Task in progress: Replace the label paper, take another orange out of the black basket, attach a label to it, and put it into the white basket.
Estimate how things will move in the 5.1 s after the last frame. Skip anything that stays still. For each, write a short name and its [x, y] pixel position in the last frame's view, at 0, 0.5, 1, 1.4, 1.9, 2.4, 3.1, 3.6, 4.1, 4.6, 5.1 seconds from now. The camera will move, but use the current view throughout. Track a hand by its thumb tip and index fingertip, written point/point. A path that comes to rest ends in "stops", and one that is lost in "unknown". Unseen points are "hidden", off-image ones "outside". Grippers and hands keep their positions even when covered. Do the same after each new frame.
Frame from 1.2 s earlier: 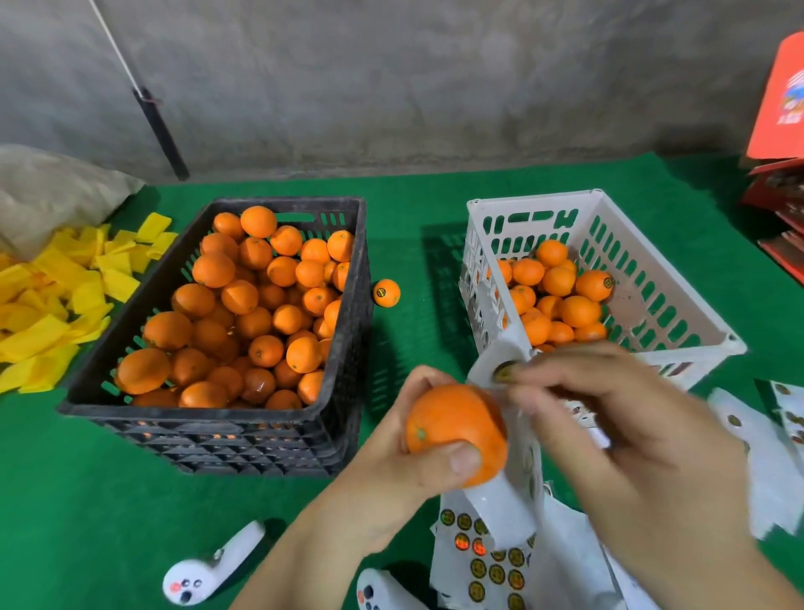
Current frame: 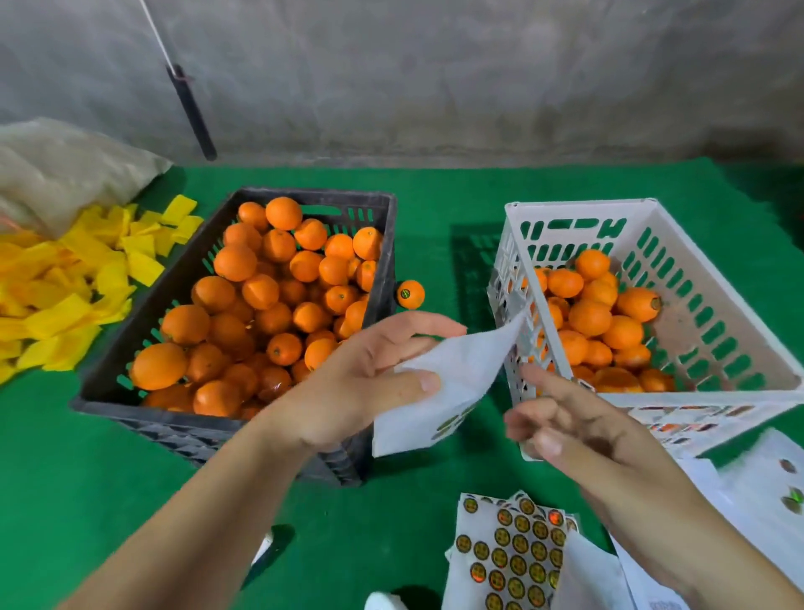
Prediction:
nearly used-up label sheet: [446, 384] [485, 385] [518, 399] [532, 406] [508, 435] [508, 450] [507, 435] [517, 382] [560, 366] [545, 378] [533, 373]
orange: hidden hidden [341, 304] [408, 420] [463, 457] [488, 481] [488, 470] [675, 327] [662, 343] [648, 358] [648, 358]
orange: hidden hidden hidden hidden hidden hidden hidden hidden hidden [273, 317] [397, 377]
left hand: [437, 374]/[458, 333] [355, 305]/[363, 290] [358, 315]/[337, 309] [395, 370]/[448, 354] [537, 553]/[485, 433] [560, 602]/[505, 441] [544, 559]/[516, 451] [472, 418]/[463, 417] [334, 310]/[349, 292] [302, 331]/[320, 291] [412, 363]/[455, 359]
right hand: [546, 457]/[525, 367] [544, 362]/[523, 344] [580, 396]/[557, 362] [597, 383]/[579, 354] [524, 496]/[526, 444] [547, 492]/[544, 467] [513, 575]/[506, 448] [636, 339]/[677, 293] [580, 392]/[568, 351] [564, 391]/[555, 361] [555, 385]/[543, 346]

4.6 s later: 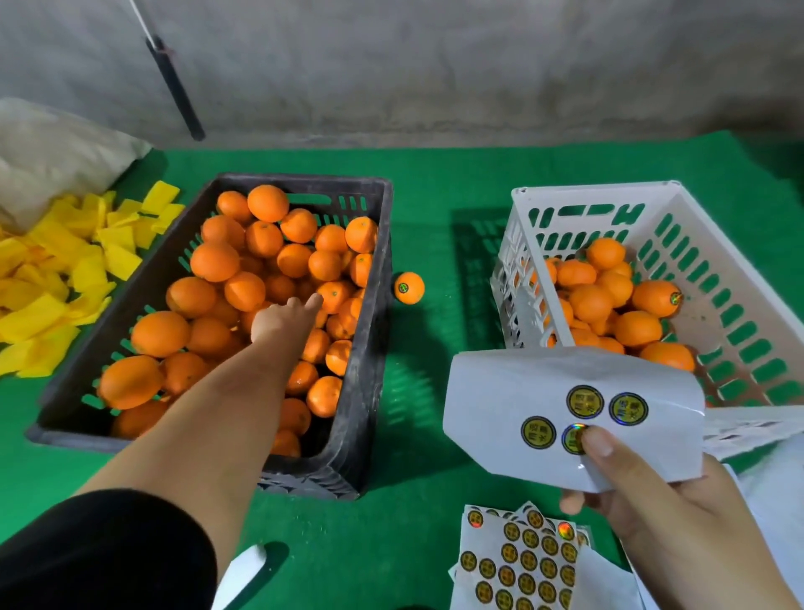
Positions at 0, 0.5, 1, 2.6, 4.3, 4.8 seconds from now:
nearly used-up label sheet: [572, 415] [560, 418] [493, 451] [549, 437] hidden [553, 425]
orange: [260, 319] [392, 438] [431, 557] outside hidden hidden
left hand: [292, 333]/[311, 289] [410, 434]/[464, 402] outside/[452, 483] [495, 483]/[519, 451] unknown
right hand: [601, 444]/[579, 388] [593, 444]/[569, 377] [536, 565]/[529, 494] outside/[603, 508] unknown

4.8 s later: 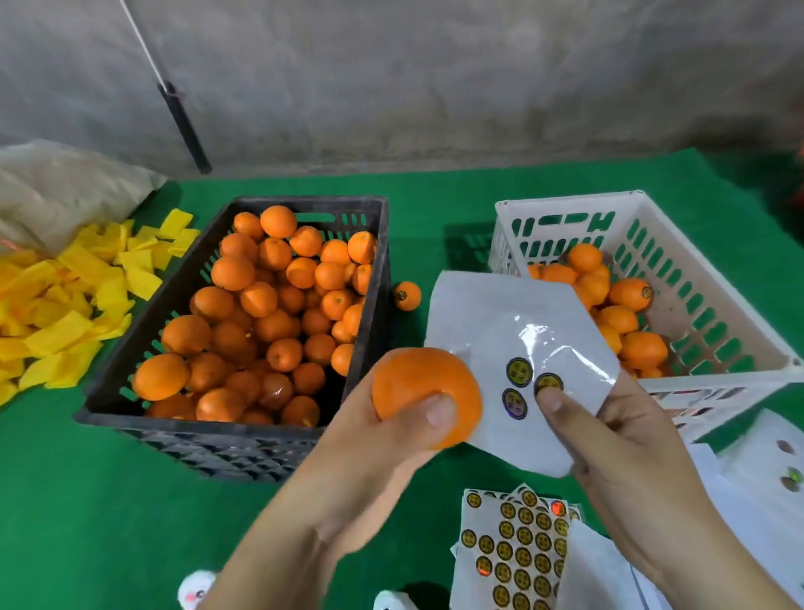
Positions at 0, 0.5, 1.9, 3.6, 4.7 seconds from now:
nearly used-up label sheet: [518, 365] [530, 367] [510, 372] [522, 343] [480, 393]
orange: hidden [461, 454] [540, 449] hidden hidden
orange: [335, 304] [335, 304] [335, 304] [335, 274] [468, 517]
right hand: [558, 388]/[557, 329] [536, 433]/[543, 410] [521, 519]/[539, 374] [544, 376]/[533, 341] [540, 487]/[520, 476]

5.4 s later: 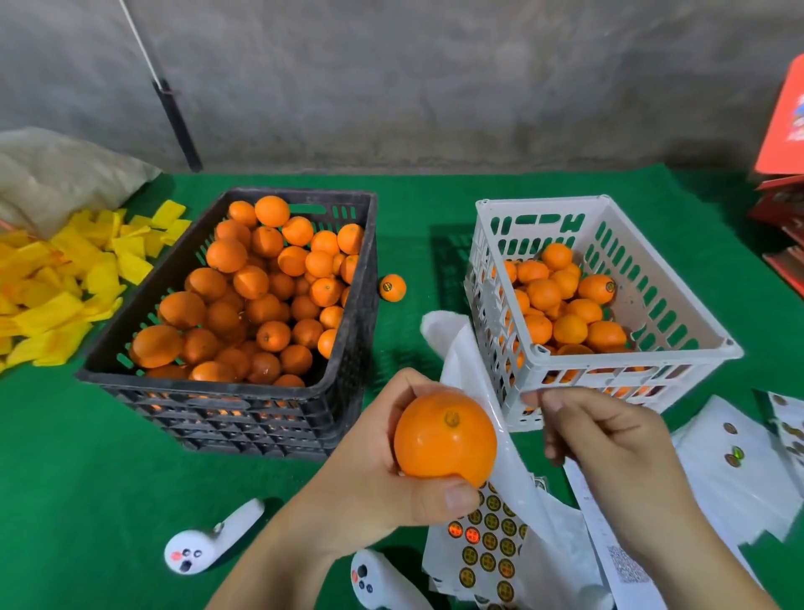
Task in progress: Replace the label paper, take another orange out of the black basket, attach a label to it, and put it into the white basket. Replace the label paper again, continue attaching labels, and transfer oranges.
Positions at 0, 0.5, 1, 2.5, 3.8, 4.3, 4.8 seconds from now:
nearly used-up label sheet: [477, 384] [494, 410] [465, 360] [661, 469] [690, 450] stops
orange: [445, 439] [453, 450] [467, 424] hidden hidden hidden hidden
left hand: [490, 479]/[463, 395] [490, 486]/[466, 407] [512, 464]/[481, 411] [575, 432]/[569, 392] [301, 378]/[296, 352] unknown
right hand: [549, 397]/[525, 406] [543, 435]/[514, 434] [511, 447]/[495, 405] [713, 467]/[687, 449] [520, 353]/[504, 337] [522, 320]/[500, 308] [526, 350]/[512, 335]

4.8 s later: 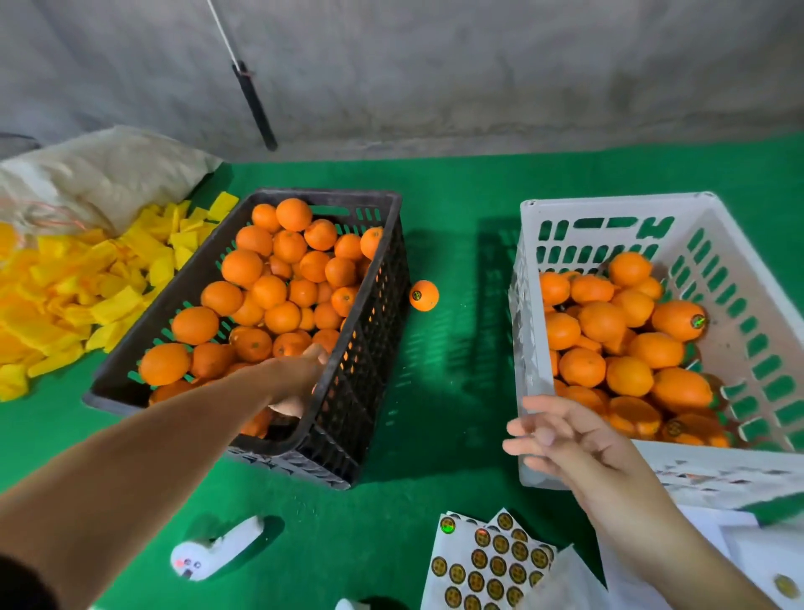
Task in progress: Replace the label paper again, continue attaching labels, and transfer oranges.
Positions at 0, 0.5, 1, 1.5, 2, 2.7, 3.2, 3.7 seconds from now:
full sheet of gold labels: [477, 566] [476, 560] [588, 438] [702, 494] [703, 603] outside outside [748, 579]
orange: hidden [331, 350] [546, 494] [725, 597] outside outside outside outside
left hand: [322, 394]/[318, 387] [357, 382]/[319, 341] [623, 575]/[539, 427] outside/[701, 489] outside/[664, 503] outside/[766, 552] outside outside/[729, 523]
right hand: [536, 436]/[522, 409] [516, 549]/[499, 526] [670, 501]/[681, 452] outside outside outside outside outside

